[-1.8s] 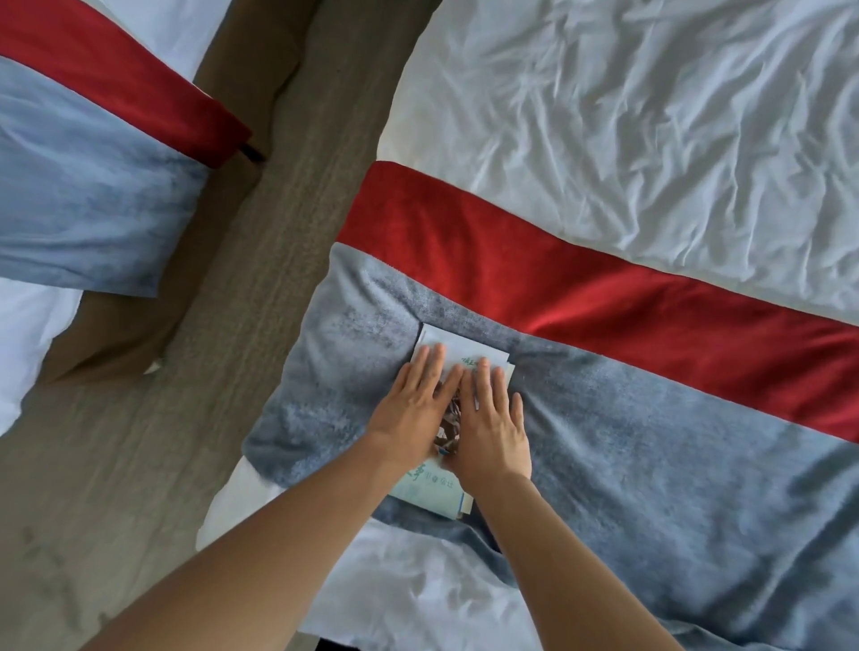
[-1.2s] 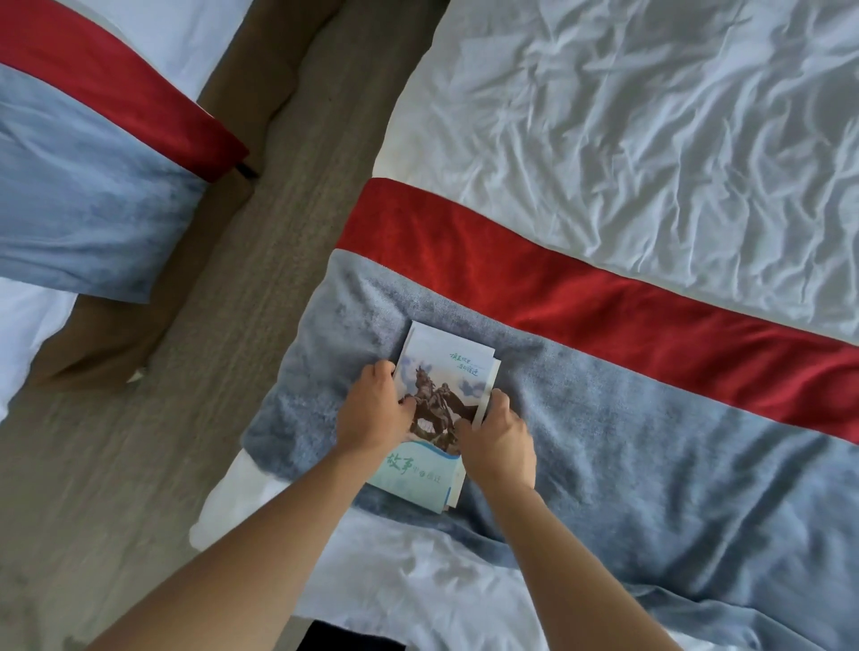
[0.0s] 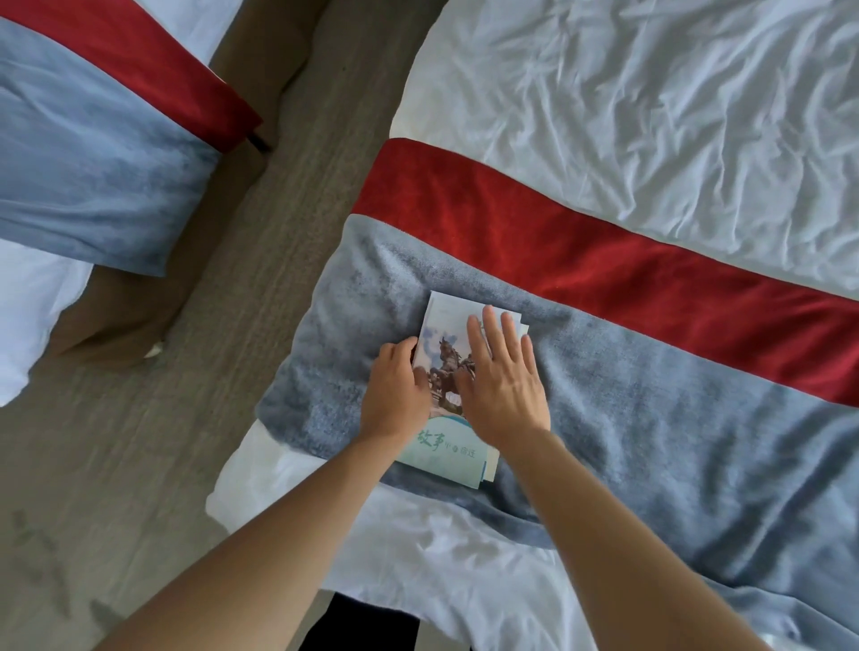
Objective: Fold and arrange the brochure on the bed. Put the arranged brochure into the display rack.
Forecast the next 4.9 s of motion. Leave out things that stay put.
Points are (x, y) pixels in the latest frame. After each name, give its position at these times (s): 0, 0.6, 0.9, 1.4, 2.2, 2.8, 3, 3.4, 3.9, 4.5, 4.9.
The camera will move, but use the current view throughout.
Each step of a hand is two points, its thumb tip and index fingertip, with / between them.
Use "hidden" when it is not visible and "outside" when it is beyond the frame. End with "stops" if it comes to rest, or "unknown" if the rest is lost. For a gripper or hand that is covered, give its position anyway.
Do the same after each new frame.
brochure stack with horse statue cover: (454, 388) (454, 385) (460, 387) (460, 385) (477, 328) (477, 327) (463, 369) (452, 382) (454, 368) (495, 281) outside
left hand: (416, 367)/(419, 339) (426, 367)/(415, 334) (433, 357)/(421, 325) (428, 348)/(428, 331) (432, 313)/(441, 278) (437, 302)/(431, 258) (433, 334)/(411, 278) (419, 368)/(411, 301) (422, 357)/(413, 284) (446, 258)/(479, 160) outside
right hand: (463, 366)/(477, 316) (463, 370)/(496, 324) (493, 362)/(527, 332) (499, 364)/(516, 342) (517, 346)/(515, 310) (519, 335)/(545, 281) (499, 374)/(546, 310) (487, 399)/(523, 316) (486, 385)/(512, 296) (529, 299)/(607, 166) outside

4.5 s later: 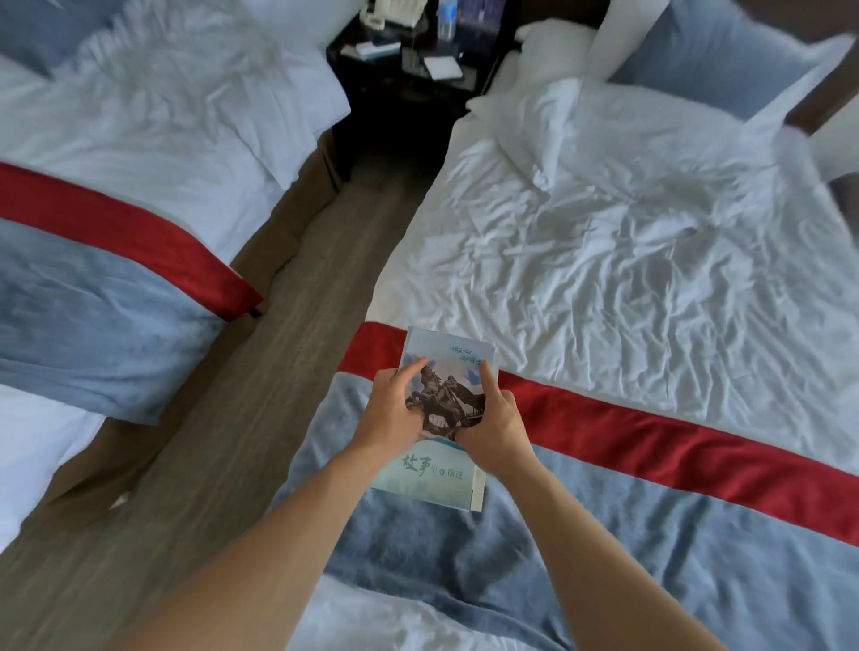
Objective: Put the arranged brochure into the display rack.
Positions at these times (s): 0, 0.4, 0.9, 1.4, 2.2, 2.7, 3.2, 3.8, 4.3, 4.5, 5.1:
brochure stack with horse statue cover: (438, 417) (556, 368) outside hidden hidden hidden hidden hidden outside outside outside
left hand: (410, 406)/(425, 356) (543, 360)/(558, 291) outside unknown
right hand: (457, 426)/(488, 357) (588, 388)/(654, 300) outside unknown

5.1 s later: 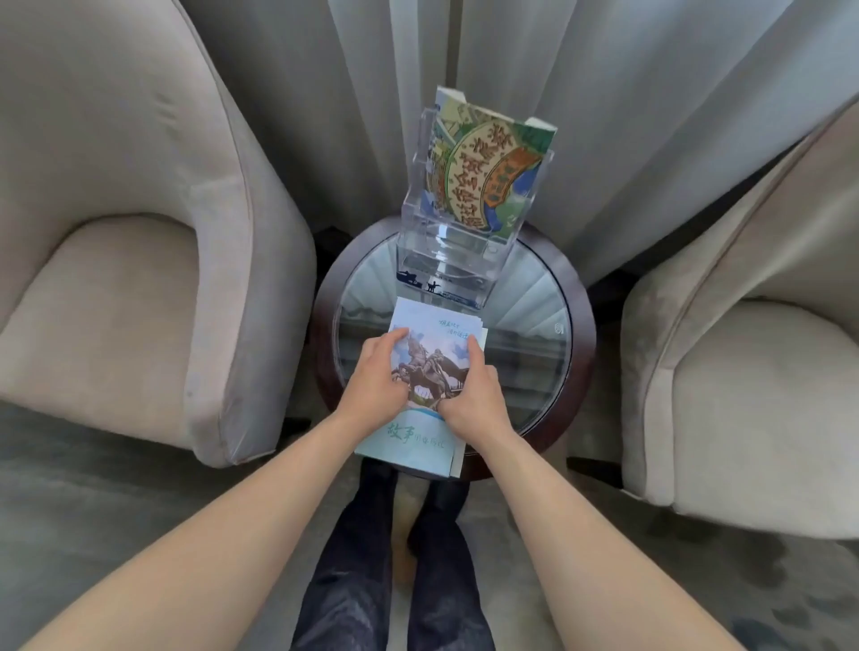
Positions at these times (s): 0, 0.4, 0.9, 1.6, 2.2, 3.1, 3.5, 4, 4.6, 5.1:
brochure stack with horse statue cover: (425, 385) (428, 381) (426, 380) (430, 380) (420, 370) (433, 341) (425, 308) (425, 318) (434, 305) (468, 214)
left hand: (401, 383)/(406, 330) (403, 382)/(408, 337) (409, 389)/(426, 349) (410, 375)/(393, 353) (389, 360)/(382, 356) (400, 328)/(397, 316) (390, 297)/(387, 286) (394, 305)/(389, 290) (402, 288)/(396, 279) (432, 181)/(424, 161)
right hand: (437, 401)/(473, 336) (441, 397)/(463, 344) (434, 404)/(439, 353) (447, 377)/(469, 354) (441, 376)/(467, 358) (462, 351)/(470, 329) (462, 314)/(466, 301) (459, 320)/(461, 315) (471, 312)/(477, 301) (511, 226)/(525, 211)

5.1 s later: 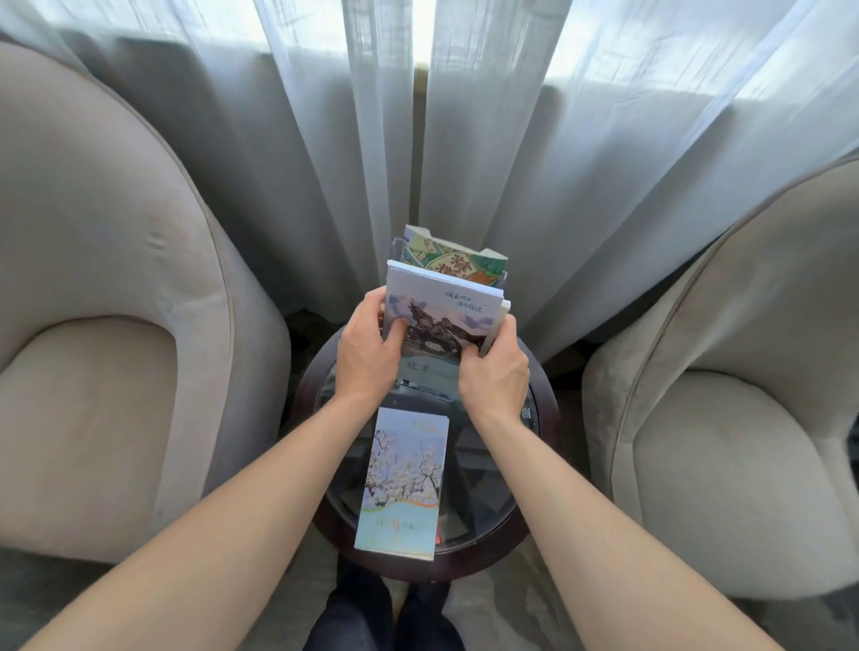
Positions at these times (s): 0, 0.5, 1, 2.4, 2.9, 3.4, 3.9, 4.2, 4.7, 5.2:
brochure stack with horse statue cover: (438, 336) (445, 277) (438, 271) (432, 305) (439, 309) stops
left hand: (405, 310)/(397, 293) (415, 246)/(412, 230) (409, 245)/(405, 231) (406, 301)/(392, 265) (410, 302)/(399, 267) (409, 315)/(395, 284) (407, 318)/(392, 287) (396, 349)/(391, 335) (382, 455)/(360, 435) (383, 515)/(396, 474)
right hand: (475, 343)/(486, 333) (484, 287)/(493, 280) (477, 275)/(484, 266) (473, 313)/(480, 296) (476, 319)/(490, 292) (463, 326)/(488, 304) (458, 330)/(488, 307) (450, 370)/(469, 357) (437, 480)/(456, 457) (413, 525)/(419, 477)

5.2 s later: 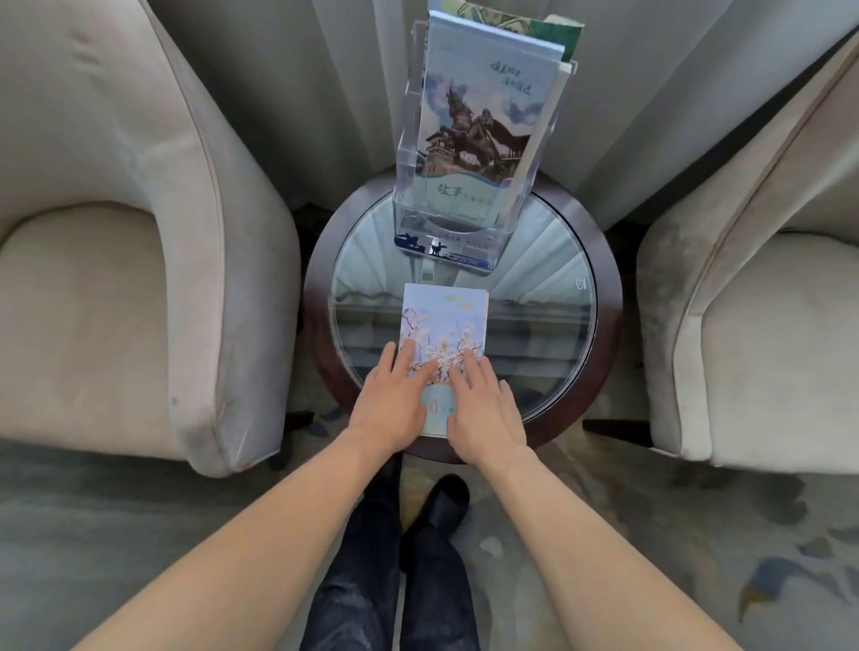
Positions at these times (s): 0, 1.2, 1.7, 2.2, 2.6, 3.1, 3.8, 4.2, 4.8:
brochure stack with blossom cover: (440, 360) (442, 358) (443, 358) (446, 343) (450, 342) (451, 342) (444, 313) (440, 286) (441, 277)
left hand: (419, 398)/(430, 355) (418, 353)/(408, 333) (423, 348)/(418, 329) (419, 344)/(432, 326) (417, 335)/(424, 311) (426, 343)/(418, 285) (405, 318)/(412, 261) (399, 299)/(403, 239) (401, 285)/(402, 223)
right hand: (453, 406)/(457, 357) (458, 398)/(455, 367) (462, 388)/(464, 354) (474, 354)/(509, 331) (474, 353)/(476, 334) (481, 354)/(494, 306) (464, 341)/(491, 268) (453, 314)/(486, 247) (468, 286)/(486, 261)

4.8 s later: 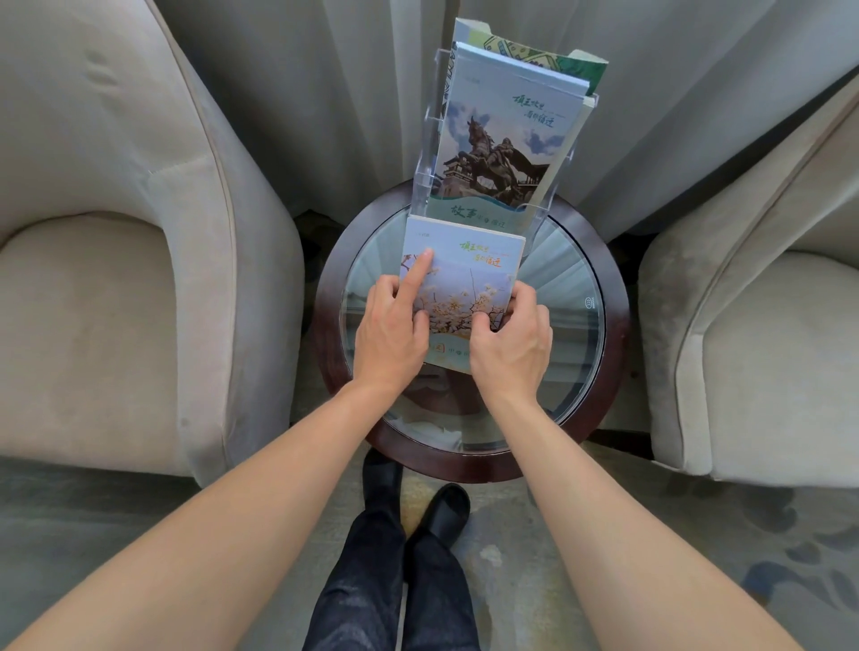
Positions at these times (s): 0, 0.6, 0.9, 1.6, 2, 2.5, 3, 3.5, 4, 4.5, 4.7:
brochure stack with blossom cover: (456, 302) (484, 183) (502, 134) (497, 166) (483, 183) (482, 189) (482, 213) (482, 208) (479, 210) (483, 203) (483, 200)
left hand: (416, 309)/(419, 249) (434, 197)/(447, 118) (450, 149)/(462, 59) (444, 182)/(459, 107) (436, 201)/(447, 150) (442, 169)/(439, 154) (442, 190)/(441, 175) (448, 193)/(443, 165) (448, 190)/(443, 168) (447, 177)/(439, 155) (443, 165)/(443, 152)
right hand: (483, 312)/(501, 288) (517, 200)/(587, 127) (533, 149)/(566, 118) (519, 183)/(549, 163) (511, 204)/(532, 187) (511, 200)/(529, 187) (513, 215)/(526, 206) (510, 222)/(528, 194) (511, 218)/(527, 182) (514, 217)/(546, 179) (511, 217)/(547, 177)

